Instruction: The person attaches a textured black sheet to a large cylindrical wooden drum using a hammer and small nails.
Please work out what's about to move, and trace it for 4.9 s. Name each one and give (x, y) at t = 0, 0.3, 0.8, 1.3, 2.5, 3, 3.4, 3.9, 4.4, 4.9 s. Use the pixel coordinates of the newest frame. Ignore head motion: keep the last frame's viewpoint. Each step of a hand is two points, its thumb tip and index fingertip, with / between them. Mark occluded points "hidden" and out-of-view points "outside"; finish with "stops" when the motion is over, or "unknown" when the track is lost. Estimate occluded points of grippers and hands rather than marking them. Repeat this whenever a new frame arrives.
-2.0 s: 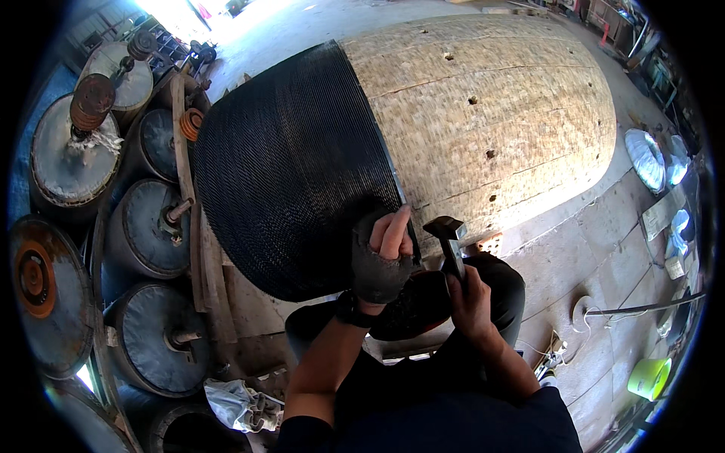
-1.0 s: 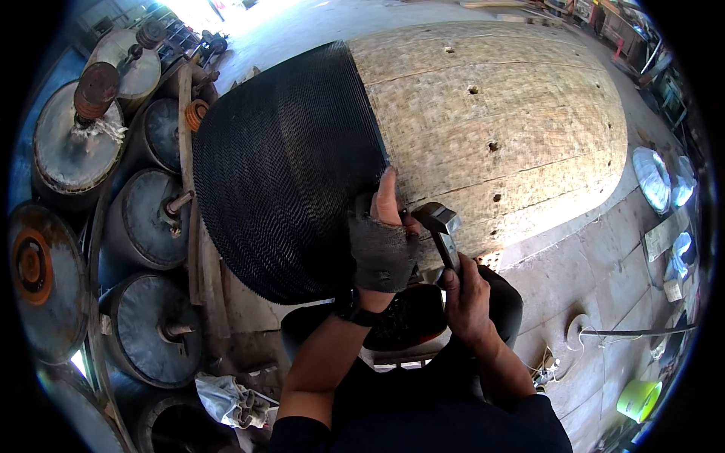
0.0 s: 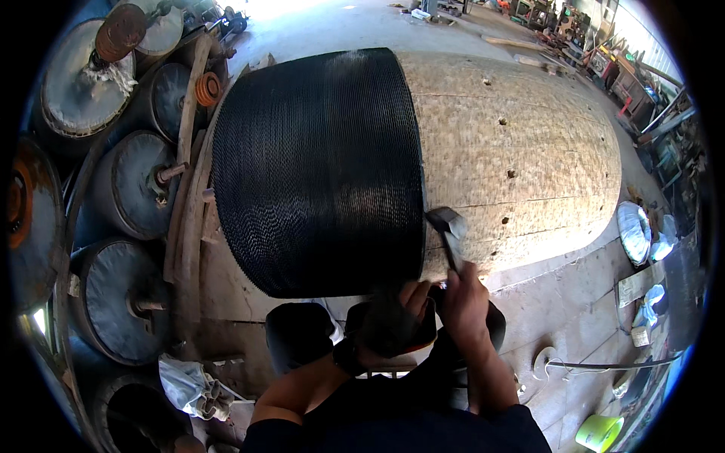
steel-headed hammer: (450, 237) (482, 257) (469, 261) (477, 267) (493, 279) (465, 238) (469, 244) (493, 278) (453, 271) (455, 268)
left hand: (421, 310)/(422, 281) (409, 338)/(408, 329) (413, 340)/(412, 333) (420, 333)/(418, 320) (374, 209)/(390, 193) (377, 206)/(389, 190) (374, 203)/(389, 186) (370, 200)/(386, 181) (424, 262)/(432, 242) (427, 256)/(438, 221)
right hand: (454, 279)/(460, 270) (461, 284)/(461, 278) (449, 282)/(457, 275) (450, 283)/(459, 271) (461, 284)/(462, 277) (454, 274)/(460, 275) (458, 276)/(462, 276) (461, 287)/(469, 279) (446, 302)/(456, 295) (451, 301)/(459, 293)

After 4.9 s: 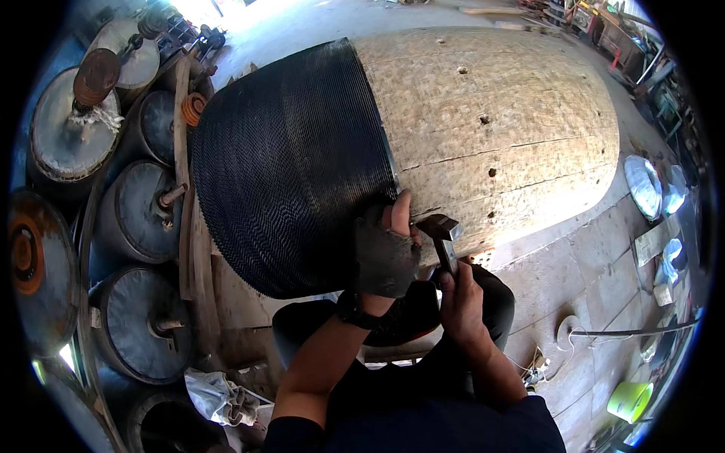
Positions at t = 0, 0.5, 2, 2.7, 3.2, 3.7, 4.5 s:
steel-headed hammer: (443, 241) (446, 236) (473, 227) (492, 267) (455, 237) (470, 259) (457, 244)
left hand: (406, 231)/(407, 192) (411, 240)/(400, 198) (426, 326)/(424, 320) (357, 203)/(355, 195) (355, 197)/(355, 184) (351, 194)/(354, 182) (341, 191)/(345, 181)
right hand: (443, 277)/(451, 268) (449, 275)/(455, 268) (463, 258)/(451, 275) (461, 280)/(463, 275) (446, 269)/(451, 264) (454, 284)/(456, 278) (443, 268)/(451, 265)

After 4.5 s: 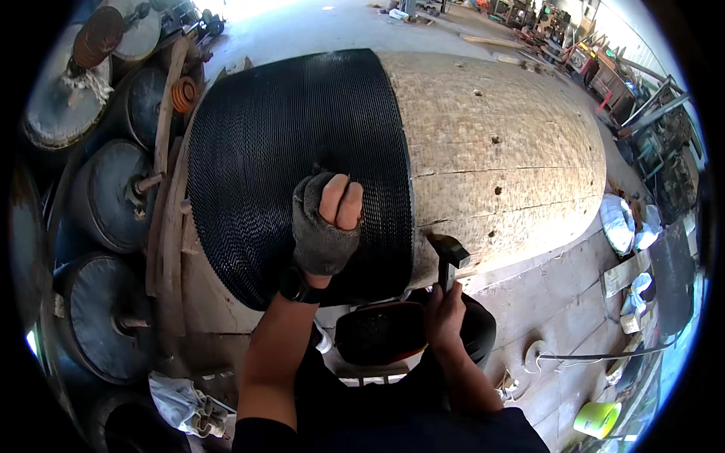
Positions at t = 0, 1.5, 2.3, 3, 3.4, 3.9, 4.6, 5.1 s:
steel-headed hammer: (447, 263) (437, 279) (447, 280) (461, 290) (485, 321) (439, 273) (440, 290) (428, 303)
large wooden drum partly covered in black textured sheet: (407, 172) (408, 194) (408, 194) (408, 194) (408, 194) (406, 192) (411, 207) (406, 214)
left hand: (349, 195)/(360, 185) (410, 264)/(415, 235) (394, 351)/(394, 347) (404, 346)/(396, 343) (381, 281)/(395, 271) (362, 246)/(375, 236) (365, 250)/(376, 239) (398, 299)/(409, 280)
right hand: (432, 285)/(439, 282) (432, 316)/(438, 307) (440, 314)/(438, 308) (445, 318)/(440, 317) (453, 333)/(447, 324) (432, 308)/(436, 305) (431, 321)/(439, 316) (425, 334)/(432, 323)

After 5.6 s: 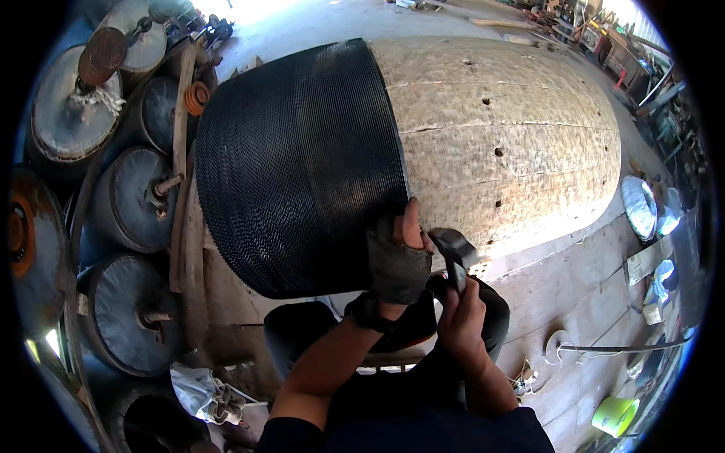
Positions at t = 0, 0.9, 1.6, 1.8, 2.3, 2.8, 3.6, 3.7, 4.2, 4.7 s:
steel-headed hammer: (453, 257) (448, 251) (449, 253) (486, 292) (458, 254) (451, 274) (442, 281) (440, 279) (445, 279) (446, 284)
large wooden drum partly covered in black textured sheet: (408, 159) (408, 159) (408, 159) (409, 154) (410, 159) (409, 178) stops
left hand: (420, 238)/(412, 200) (413, 326)/(409, 322) (398, 274)/(395, 268) (357, 220)/(361, 209) (351, 215)/(363, 201) (362, 232)/(379, 212) (396, 305)/(415, 279) (394, 314)/(412, 293) (404, 271)/(416, 243) (412, 268)/(420, 235)
right hand: (445, 289)/(453, 280) (448, 280)/(451, 280) (447, 281)/(450, 281) (454, 301)/(461, 292) (450, 288)/(453, 282) (445, 302)/(450, 300) (440, 310)/(444, 306) stops

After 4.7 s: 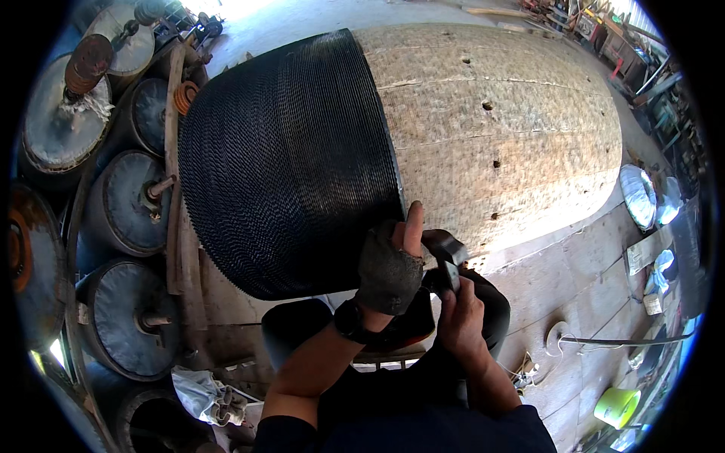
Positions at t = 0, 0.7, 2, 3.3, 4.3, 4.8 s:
steel-headed hammer: (447, 259) (452, 268) (455, 269) (451, 257) (436, 278) (450, 290)
large wooden drum partly covered in black textured sheet: (400, 151) (400, 151) (398, 152) (400, 156) (401, 182) (401, 182)
left hand: (410, 241)/(416, 202) (403, 329)/(403, 314) (366, 209)/(368, 198) (360, 198)/(369, 184) (399, 278)/(408, 253) (408, 273)/(407, 246)
right hand: (444, 292)/(450, 279) (445, 300)/(449, 286) (448, 300)/(450, 294) (443, 288)/(449, 282) (434, 310)/(442, 302) (437, 315)/(445, 305)

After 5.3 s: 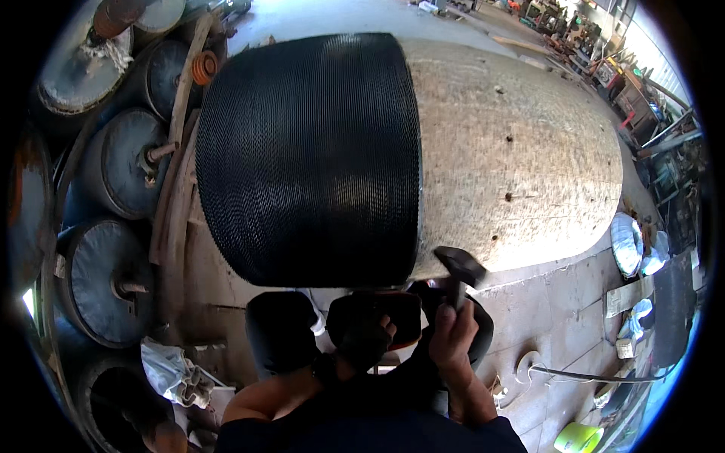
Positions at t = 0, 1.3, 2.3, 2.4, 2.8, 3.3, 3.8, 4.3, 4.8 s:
steel-headed hammer: (458, 277) (447, 269) (442, 268) (456, 283) (466, 307) (442, 286) (433, 289) (436, 293) (449, 311)
large wooden drum partly covered in black textured sheet: (417, 161) (417, 161) (417, 158) (422, 155) (419, 167) (420, 193) stops
left hand: (389, 338)/(386, 331) (409, 291)/(409, 274) (360, 218)/(373, 207) (365, 215)/(377, 202) (351, 202)/(368, 189) (377, 249)/(400, 234) (405, 276)/(419, 251) (413, 276)/(414, 241) (389, 349)/(391, 339)
right hand: (447, 306)/(449, 301) (437, 298)/(444, 295) (432, 298)/(439, 291) (437, 301)/(446, 292) (442, 304)/(443, 288) (430, 314)/(438, 309) (425, 318)/(434, 312) (429, 321)/(439, 311) (436, 327)/(438, 318)

